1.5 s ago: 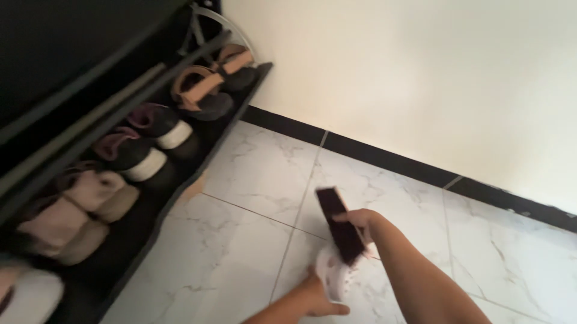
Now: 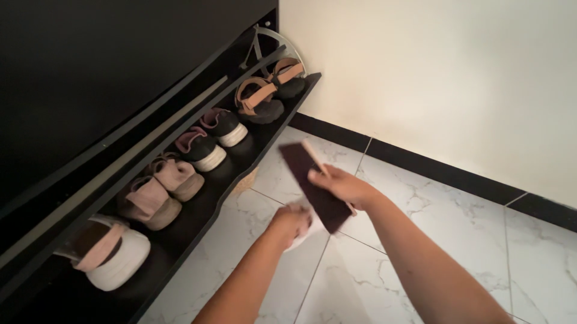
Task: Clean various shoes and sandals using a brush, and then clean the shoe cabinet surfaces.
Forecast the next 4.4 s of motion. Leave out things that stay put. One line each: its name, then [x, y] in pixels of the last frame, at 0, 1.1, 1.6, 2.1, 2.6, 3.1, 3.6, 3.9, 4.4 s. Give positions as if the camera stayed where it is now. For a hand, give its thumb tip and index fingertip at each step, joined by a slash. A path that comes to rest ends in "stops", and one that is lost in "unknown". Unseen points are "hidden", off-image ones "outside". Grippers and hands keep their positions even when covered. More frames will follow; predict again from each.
wooden brush with dark bristles: [317, 186] [142, 134] [134, 136] [29, 248] [184, 142] [168, 154] [106, 152] [114, 146] [145, 189]
white clog with pink strap: [302, 225] outside outside outside outside outside hidden hidden hidden
black tilt-out shoe drawer: [203, 193] [203, 193] [203, 193] [203, 193] [203, 193] [184, 226] [101, 200] [119, 205] [172, 134]
left hand: [309, 217]/[313, 213] outside/[32, 293] outside outside outside/[8, 312] [114, 309]/[127, 257] [7, 233]/outside outside [77, 129]/[58, 86]
right hand: [314, 178]/[310, 173] [141, 145]/[139, 105] [129, 147]/[130, 112] [72, 272]/[32, 210] [192, 156]/[185, 134] [172, 159]/[178, 125] [118, 184]/[132, 143] [142, 148]/[135, 140] [155, 177]/[180, 150]

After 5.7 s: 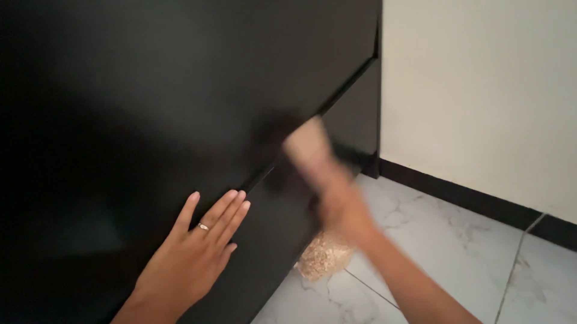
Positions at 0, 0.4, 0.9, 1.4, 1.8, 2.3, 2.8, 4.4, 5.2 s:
wooden brush with dark bristles: [311, 167] [389, 105] [384, 127] [325, 227] [289, 187] [163, 272] [143, 265] outside outside
left hand: [237, 253]/[246, 205] [244, 257]/[256, 209] [245, 256]/[255, 210] [237, 251]/[253, 202] [177, 258]/[186, 213] [53, 177]/[3, 84] outside outside unknown
right hand: [337, 181]/[336, 148] [388, 120]/[396, 78] [381, 141]/[400, 109] [315, 243]/[347, 207] [292, 217]/[310, 164] [207, 276]/[160, 247] [188, 284]/[140, 240] [297, 36]/outside outside

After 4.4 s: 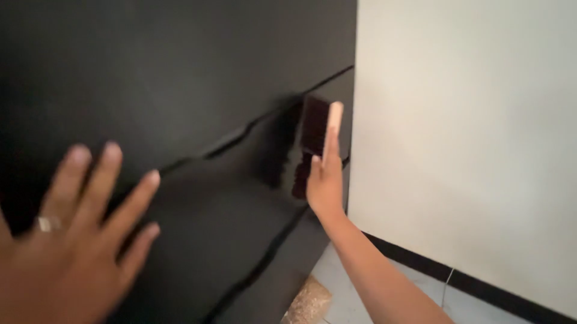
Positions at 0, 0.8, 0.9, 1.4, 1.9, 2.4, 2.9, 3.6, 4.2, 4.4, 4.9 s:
wooden brush with dark bristles: [320, 144] [293, 156] [284, 104] outside [184, 41] outside outside outside outside outside outside
right hand: [316, 159]/[336, 130] [304, 174]/[308, 142] [288, 134]/[302, 99] outside [169, 76]/[218, 29] outside outside outside outside outside outside

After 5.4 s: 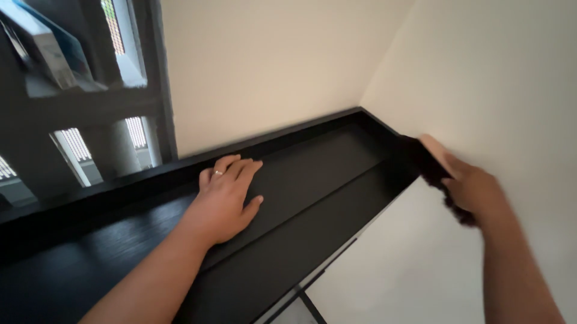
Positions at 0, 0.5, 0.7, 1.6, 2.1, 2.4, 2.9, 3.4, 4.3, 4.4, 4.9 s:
wooden brush with dark bristles: [442, 173] [432, 167] [468, 188] [372, 141] [383, 133] [400, 154] [358, 165] [412, 184] [392, 193] [356, 214] [402, 188]
right hand: [444, 179]/[442, 151] [437, 185]/[438, 159] [466, 193]/[467, 163] [379, 149]/[375, 133] [380, 143]/[374, 124] [401, 168]/[392, 145] [367, 180]/[360, 159] [425, 200]/[407, 171] [399, 215]/[392, 209] [376, 238]/[368, 220] [403, 198]/[405, 182]

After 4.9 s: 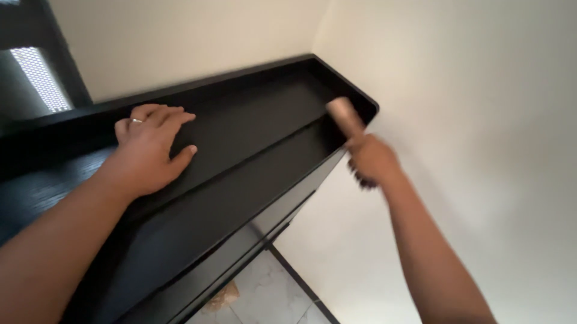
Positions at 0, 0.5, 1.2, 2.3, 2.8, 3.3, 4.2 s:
wooden brush with dark bristles: [351, 133] [322, 146] [323, 87] [268, 98] [341, 81] [400, 144] [342, 100]
left hand: [190, 152]/[189, 117] [192, 155]/[190, 120] [192, 156]/[186, 120] [190, 155]/[183, 118] [190, 154]/[186, 121] [195, 146]/[191, 114] [202, 145]/[197, 113]
right hand: [352, 142]/[354, 127] [329, 158]/[329, 163] [337, 106]/[314, 80] [285, 121]/[243, 76] [347, 103]/[327, 73] [400, 142]/[376, 120] [359, 124]/[341, 94]

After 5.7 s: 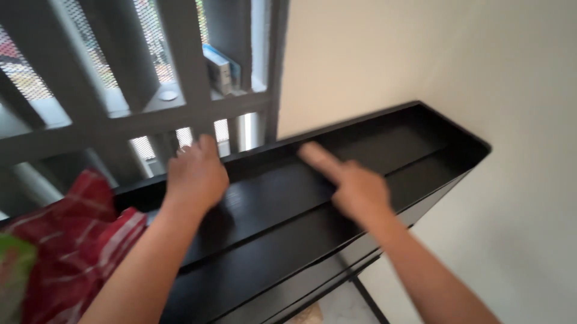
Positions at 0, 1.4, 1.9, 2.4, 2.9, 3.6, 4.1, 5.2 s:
wooden brush with dark bristles: [331, 168] [383, 183] [358, 202] [422, 180] [376, 155] [214, 190] [257, 172] outside
red checked cloth: [77, 248] [77, 248] [77, 248] [77, 248] [77, 248] [86, 238] [108, 247] outside
white spray bottle with green label: [13, 274] [13, 274] [13, 274] [13, 274] [13, 274] [13, 274] [5, 185] outside
left hand: [216, 163]/[208, 150] [195, 142]/[179, 152] [251, 162]/[242, 138] [332, 226]/[326, 190] [252, 221]/[237, 196] [44, 263]/outside [39, 199]/outside outside
right hand: [348, 192]/[317, 154] [394, 199]/[377, 159] [380, 222]/[354, 182] [427, 201]/[423, 169] [389, 183]/[380, 160] [253, 208]/[214, 185] [284, 185]/[247, 166] outside

